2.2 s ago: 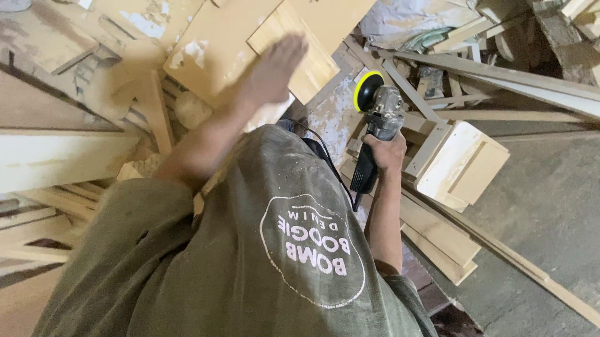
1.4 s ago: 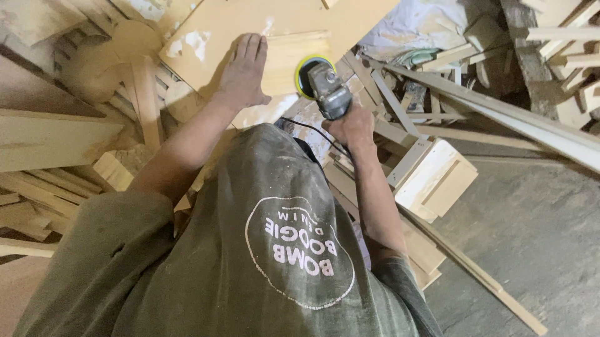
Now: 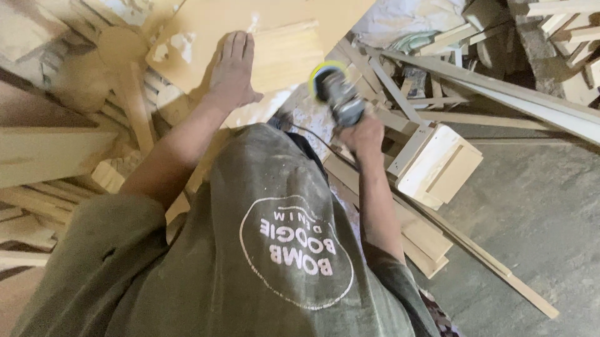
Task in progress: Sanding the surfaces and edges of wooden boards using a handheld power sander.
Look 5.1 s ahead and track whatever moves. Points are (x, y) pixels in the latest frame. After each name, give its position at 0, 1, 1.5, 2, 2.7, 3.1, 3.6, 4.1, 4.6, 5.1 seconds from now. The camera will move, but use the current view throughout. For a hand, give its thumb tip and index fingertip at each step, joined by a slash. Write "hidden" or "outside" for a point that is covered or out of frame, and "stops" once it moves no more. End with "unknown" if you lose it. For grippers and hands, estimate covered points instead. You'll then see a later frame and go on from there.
power sander with yellow disc: (339, 96) (394, 121) (383, 107) (388, 147) (345, 105) (319, 75) (312, 56) (307, 74) (316, 98) (358, 55)
short pale wooden board: (279, 58) (251, 77) (125, 117) (133, 115) stops
short wooden board with dark streaks: hidden outside outside outside (278, 54) (279, 53) (276, 50) (280, 51) stops
left hand: (263, 98)/(250, 36) (279, 98)/(242, 44) (205, 77)/(180, 66) outside (259, 89)/(248, 18) stops
right hand: (336, 130)/(353, 111) (381, 126)/(378, 123) (371, 117)/(368, 115) (379, 154)/(379, 149) (333, 133)/(354, 114) (319, 108)/(339, 82) (316, 95)/(332, 66) (312, 107)/(329, 75) (322, 130)/(338, 97) (342, 87)/(363, 64)

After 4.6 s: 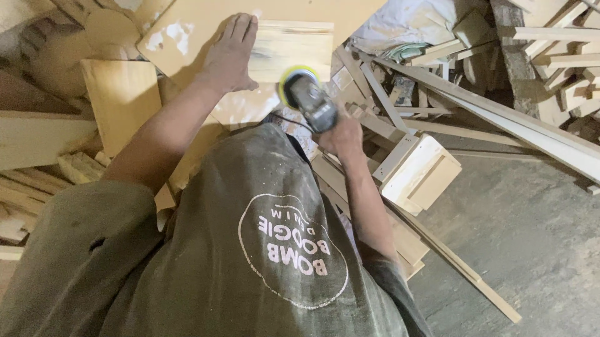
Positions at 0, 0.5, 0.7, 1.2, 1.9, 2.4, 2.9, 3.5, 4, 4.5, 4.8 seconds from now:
power sander with yellow disc: (314, 103) (357, 64) (347, 107) (339, 106) (367, 136) (355, 122) (311, 66) (311, 78) (306, 105) (374, 120) (363, 130)
short wooden board with dark streaks: (286, 52) (285, 54) (287, 55) (290, 54) (305, 61) (275, 58) (264, 62) (270, 59) (270, 62) (276, 54) (276, 19)
left hand: (257, 91)/(253, 21) (257, 91)/(253, 20) (258, 90)/(254, 21) (257, 92)/(254, 21) (286, 87)/(311, 64) (264, 93)/(256, 27) (249, 100)/(234, 32) (250, 98)/(235, 31) (248, 99)/(235, 32) (252, 86)/(252, 54) (232, 16)/(245, 0)
right hand: (317, 135)/(335, 103) (340, 94)/(362, 73) (352, 129)/(357, 117) (330, 137)/(349, 125) (347, 148)/(357, 145) (339, 144)/(352, 135) (310, 101)/(330, 65) (313, 111)/(329, 102) (310, 135)/(329, 103) (354, 138)/(362, 135) (346, 147)/(354, 143)

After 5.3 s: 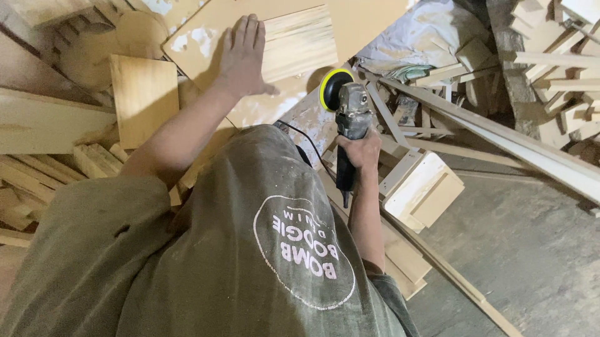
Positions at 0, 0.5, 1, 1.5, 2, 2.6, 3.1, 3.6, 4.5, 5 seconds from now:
power sander with yellow disc: (352, 114) (329, 98) (352, 61) (353, 71) (318, 97) (352, 97) (373, 130) (365, 128) (324, 78) (330, 101)
short wooden board with dark streaks: (292, 44) (284, 46) (283, 50) (284, 51) (285, 50) (283, 43) (283, 55) (286, 51) (283, 54) (285, 58)
left hand: (279, 88)/(262, 20) (254, 83)/(254, 12) (254, 87)/(256, 14) (251, 88)/(253, 15) (251, 86)/(253, 14) (254, 83)/(252, 11) (288, 118)/(281, 90) (255, 87)/(270, 18) (261, 95)/(251, 31) (260, 95)/(251, 31)
right hand: (340, 139)/(352, 132) (328, 126)/(343, 110) (344, 95)/(362, 72) (348, 101)/(362, 79) (324, 121)/(338, 106) (348, 124)/(358, 117) (352, 144)/(364, 141) (348, 149)/(358, 148) (326, 111)/(342, 92) (337, 125)/(344, 113)

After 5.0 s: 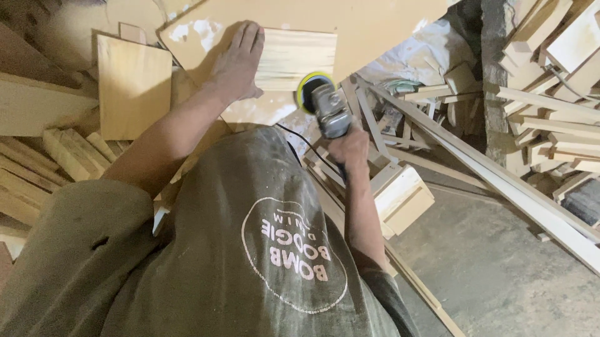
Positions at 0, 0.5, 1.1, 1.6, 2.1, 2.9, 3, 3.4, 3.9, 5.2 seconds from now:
power sander with yellow disc: (329, 110) (329, 111) (348, 90) (328, 101) (371, 116) (390, 173) (388, 168) (389, 144) (383, 139) (380, 160)
short wooden board with dark streaks: (291, 61) (289, 57) (291, 56) (292, 56) (293, 55) (308, 49) (312, 74) (228, 112) (62, 147) (52, 111)
left hand: (260, 94)/(259, 27) (259, 91)/(257, 25) (260, 92)/(259, 25) (261, 90)/(259, 24) (263, 88)/(263, 23) (300, 21)/outside (278, 41)/outside (182, 91)/(165, 61) (87, 86)/(82, 62) (293, 13)/(275, 4)
right hand: (333, 136)/(341, 124) (328, 137)/(341, 130) (335, 120)/(354, 104) (320, 135)/(339, 107) (351, 134)/(363, 128) (376, 175)/(379, 171) (377, 170)/(378, 165) (374, 152)/(373, 149) (369, 146)/(365, 142) (366, 163)/(370, 160)

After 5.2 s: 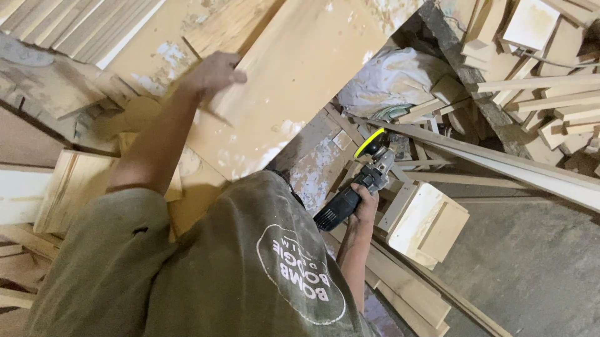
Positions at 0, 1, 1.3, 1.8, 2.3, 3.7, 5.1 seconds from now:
power sander with yellow disc: (366, 180) (328, 124) (261, 132) (302, 98) (374, 44) (311, 126) (422, 103)
long wooden plank: (248, 42) (256, 100) (264, 94) (269, 91) (270, 88) (285, 109) (280, 107)
left hand: (250, 82)/(237, 80) (230, 136)/(219, 127) (231, 134)/(231, 125) (242, 129)/(232, 120) (242, 130)/(228, 121) (244, 127)/(236, 120) (226, 131)/(224, 117)
right hand: (353, 186)/(358, 182) (326, 153)/(337, 135) (277, 161)/(283, 128) (316, 131)/(322, 102) (374, 80)/(382, 60) (317, 157)/(327, 136) (406, 123)/(415, 114)

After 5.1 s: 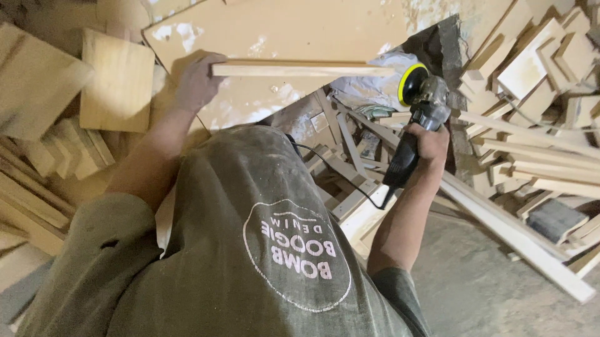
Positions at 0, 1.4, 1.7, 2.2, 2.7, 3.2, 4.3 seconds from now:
power sander with yellow disc: (427, 112) (298, 166) (320, 150) (299, 176) (300, 187) (310, 199) (297, 171)
long wooden plank: (302, 69) (278, 79) (283, 83) (285, 85) (288, 91) (261, 51) (263, 80)
left hand: (222, 73)/(224, 56) (298, 99)/(306, 69) (299, 101)/(307, 71) (300, 100)/(310, 73) (285, 132)/(313, 96) (267, 17)/outside (284, 85)/(286, 55)
right hand: (407, 126)/(416, 120) (286, 177)/(285, 172) (308, 157)/(306, 155) (287, 187)/(287, 178) (287, 193)/(287, 187) (296, 204)/(298, 198) (287, 181)/(285, 175)

